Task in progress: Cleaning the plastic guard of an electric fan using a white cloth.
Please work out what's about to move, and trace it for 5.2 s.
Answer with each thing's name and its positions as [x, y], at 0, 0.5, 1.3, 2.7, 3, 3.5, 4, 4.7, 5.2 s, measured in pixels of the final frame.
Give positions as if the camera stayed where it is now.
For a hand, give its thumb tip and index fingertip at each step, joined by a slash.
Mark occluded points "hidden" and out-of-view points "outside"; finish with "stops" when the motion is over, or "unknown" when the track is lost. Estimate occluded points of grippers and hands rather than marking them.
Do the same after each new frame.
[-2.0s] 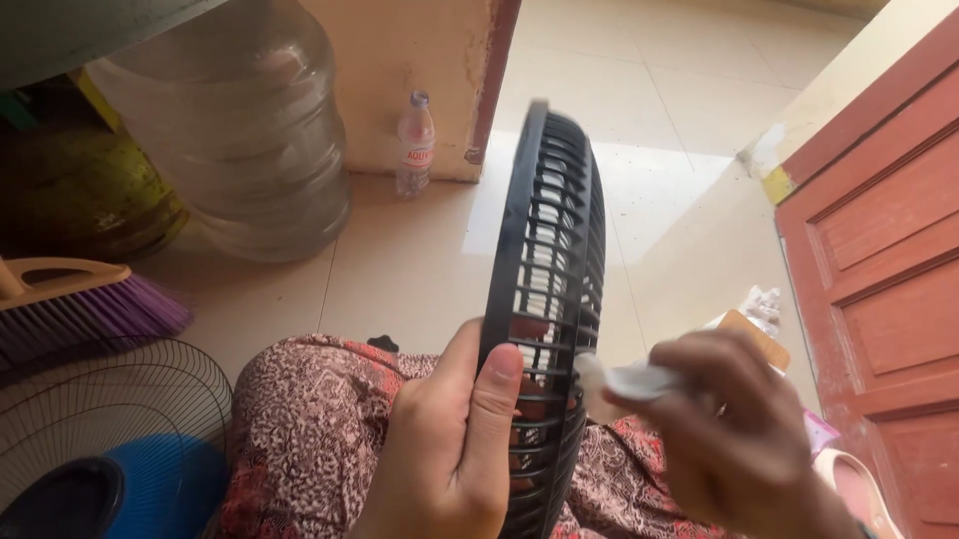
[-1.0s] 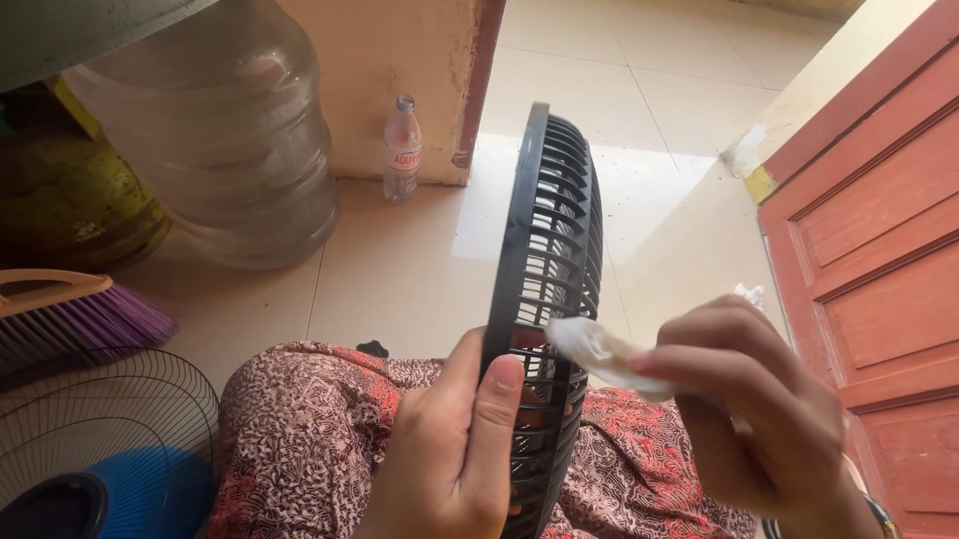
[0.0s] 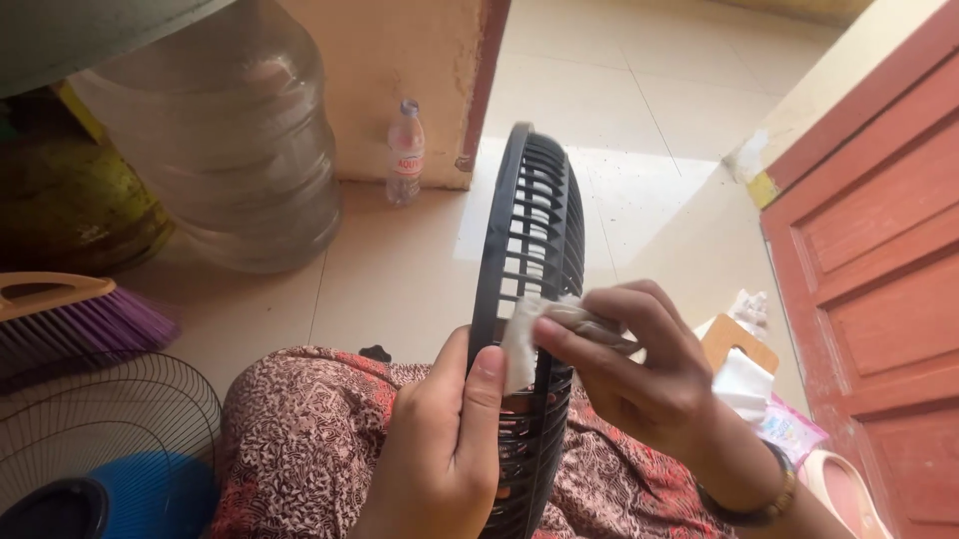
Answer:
black plastic fan guard: [530, 322] [556, 326] [551, 319] hidden [541, 308] [487, 306] [511, 304] [504, 307] [503, 299]
crumpled white cloth: [542, 329] [562, 326] [612, 325] [599, 428] [536, 443] [556, 418] [529, 423] [543, 344] [533, 360]
left hand: [490, 355]/[513, 361] [507, 370]/[528, 371] [491, 415]/[507, 380] unknown
right hand: [573, 343]/[549, 323] [620, 338]/[581, 330] [686, 347]/[648, 328] [605, 440]/[609, 397] [554, 456]/[542, 423] [551, 462]/[550, 424] [550, 442]/[535, 416] [582, 390]/[555, 351] [580, 371]/[548, 327]

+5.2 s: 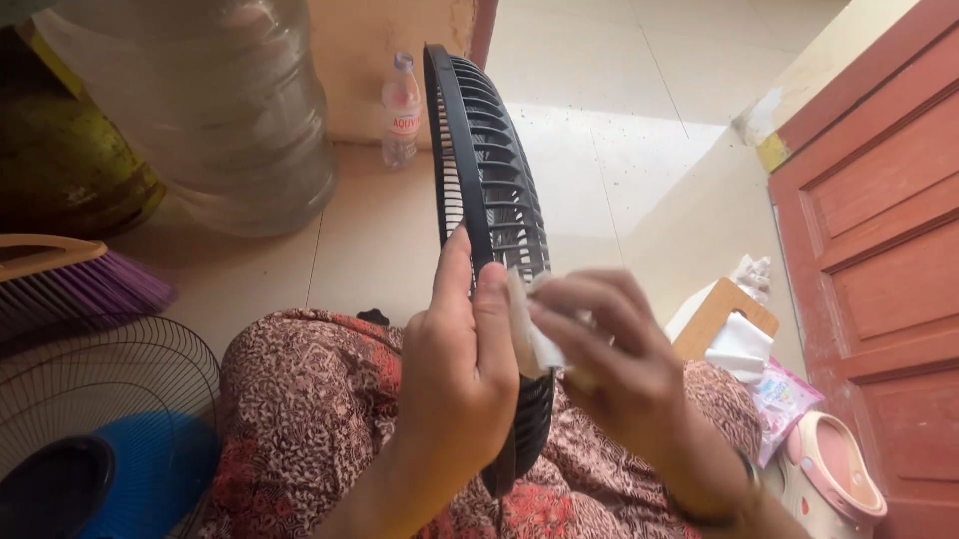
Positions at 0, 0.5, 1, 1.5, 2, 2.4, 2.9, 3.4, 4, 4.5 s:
crumpled white cloth: [532, 326] [654, 243] [566, 298] [582, 272] [575, 295] [579, 281] [556, 303] [572, 270] [549, 266] [551, 273]
left hand: [490, 273]/[467, 238] [462, 208]/[460, 185] [489, 188]/[490, 193] [492, 176]/[496, 185] [495, 180]/[498, 193] [494, 185]/[494, 186] [497, 202]/[497, 203] [488, 211]/[490, 210] [491, 207]/[493, 207] [486, 229]/[477, 210]
right hand: [579, 337]/[547, 292] [709, 273]/[683, 227] [554, 294]/[564, 270] [584, 264]/[573, 254] [577, 294]/[558, 290] [583, 282]/[573, 259] [553, 306]/[545, 298] [575, 257]/[557, 250] [552, 249]/[537, 244] [548, 246]/[524, 243]

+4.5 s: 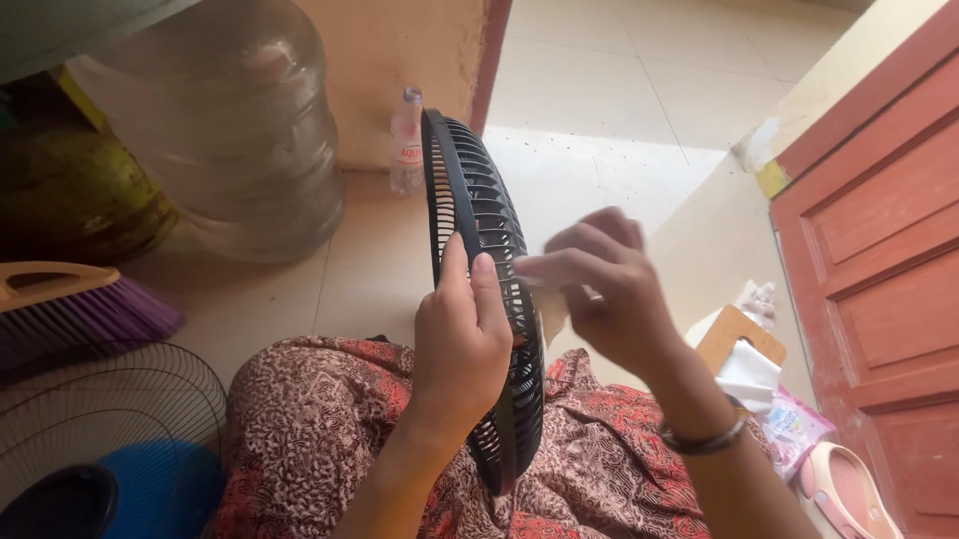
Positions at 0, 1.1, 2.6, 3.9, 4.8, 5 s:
black plastic fan guard: [487, 296] [500, 299] [500, 315] [499, 299] [506, 302] [507, 301]
crumpled white cloth: [548, 299] [568, 260] [545, 300] [566, 335] [562, 305] [589, 307]
left hand: [484, 257]/[476, 237] [497, 304]/[489, 276] [487, 257]/[488, 299] [507, 252]/[505, 282] stops
right hand: [546, 273]/[522, 270] [579, 264]/[549, 266] [527, 322]/[525, 293] [593, 339]/[543, 330] [599, 322]/[549, 300] [616, 319]/[564, 294]

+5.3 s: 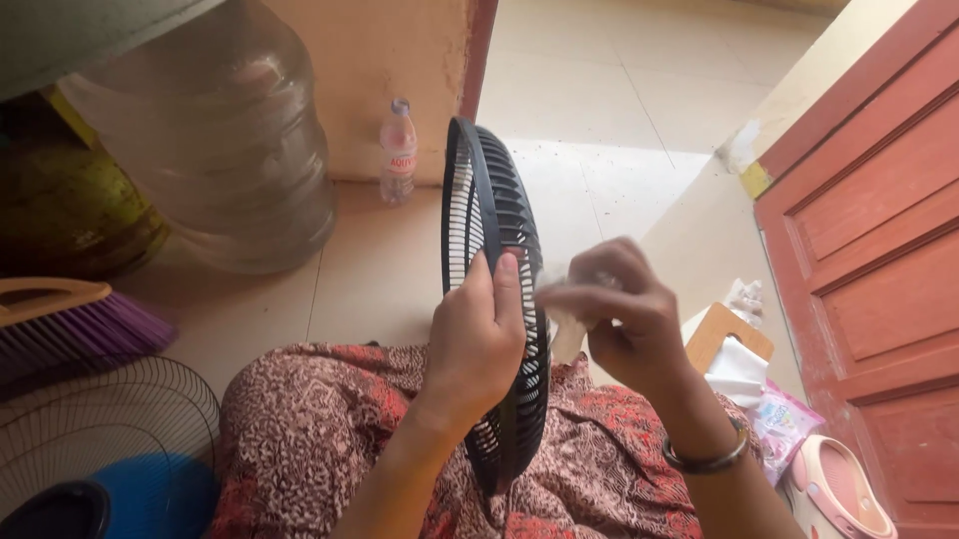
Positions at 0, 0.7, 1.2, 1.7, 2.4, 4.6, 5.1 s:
crumpled white cloth: [563, 311] [567, 290] [549, 293] [578, 280] [559, 303] [687, 415] [543, 459]
left hand: [507, 257]/[507, 283] [507, 271]/[514, 302] [501, 270]/[498, 298] [497, 282]/[500, 304] [517, 345]/[518, 362] unknown
right hand: [585, 310]/[537, 297] [574, 304]/[546, 295] [586, 300]/[531, 284] [580, 284]/[547, 263] [602, 308]/[556, 284] [646, 399]/[674, 365] [565, 409]/[574, 409]

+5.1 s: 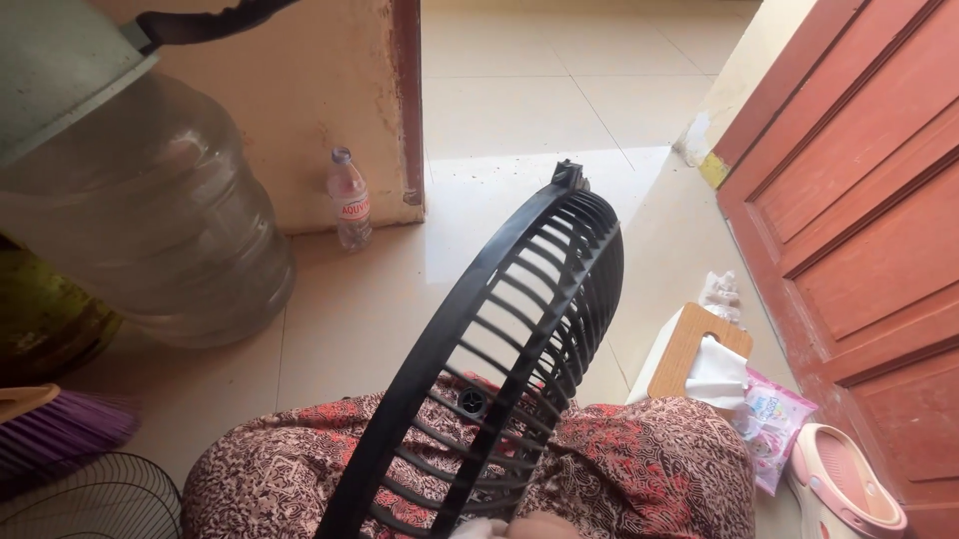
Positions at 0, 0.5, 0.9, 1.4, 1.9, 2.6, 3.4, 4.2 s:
black plastic fan guard: hidden hidden [359, 393] [352, 404] [393, 384] [404, 387] [412, 381] [433, 375]
crumpled white cloth: [479, 529] outside [578, 454] [532, 377] [465, 394] [477, 385] [489, 364] [514, 358]
right hand: [504, 464]/[505, 468] outside [589, 473]/[587, 442] [547, 397]/[536, 347] [451, 393]/[443, 369] [466, 394]/[459, 364] [507, 371]/[490, 343] [508, 368]/[495, 337]

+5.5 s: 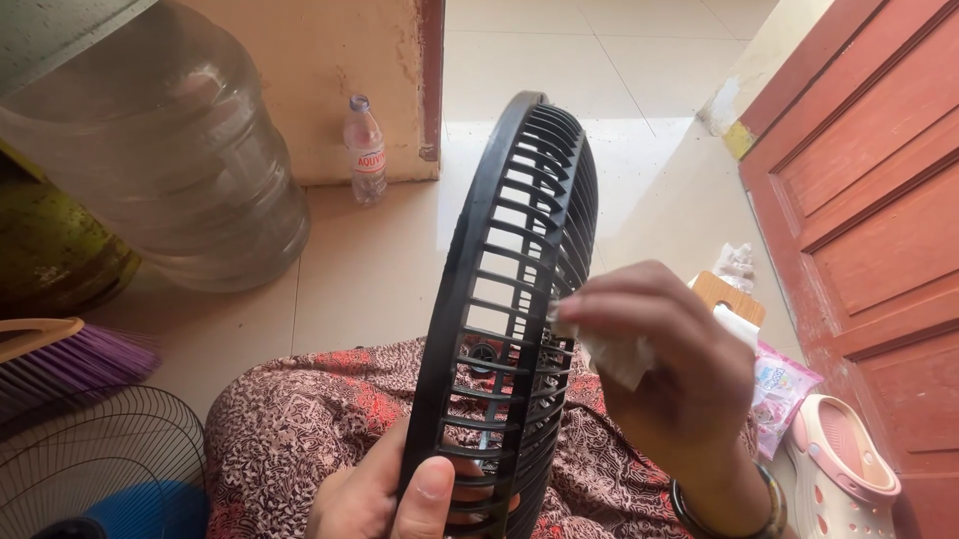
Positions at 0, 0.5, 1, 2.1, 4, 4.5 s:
black plastic fan guard: [503, 317] [542, 332] [470, 314] [430, 307] [472, 326] [414, 342]
crumpled white cloth: [607, 341] [695, 381] [635, 316] [587, 303] [575, 377] [524, 410]
left hand: [435, 451]/[469, 388] [459, 455]/[488, 418] [383, 431]/[420, 403] [349, 450]/[368, 414] unknown
right hand: [588, 338]/[568, 304] [696, 378]/[656, 328] [650, 331]/[614, 284] [598, 321]/[552, 293] [532, 395]/[560, 329] [526, 394]/[519, 365]

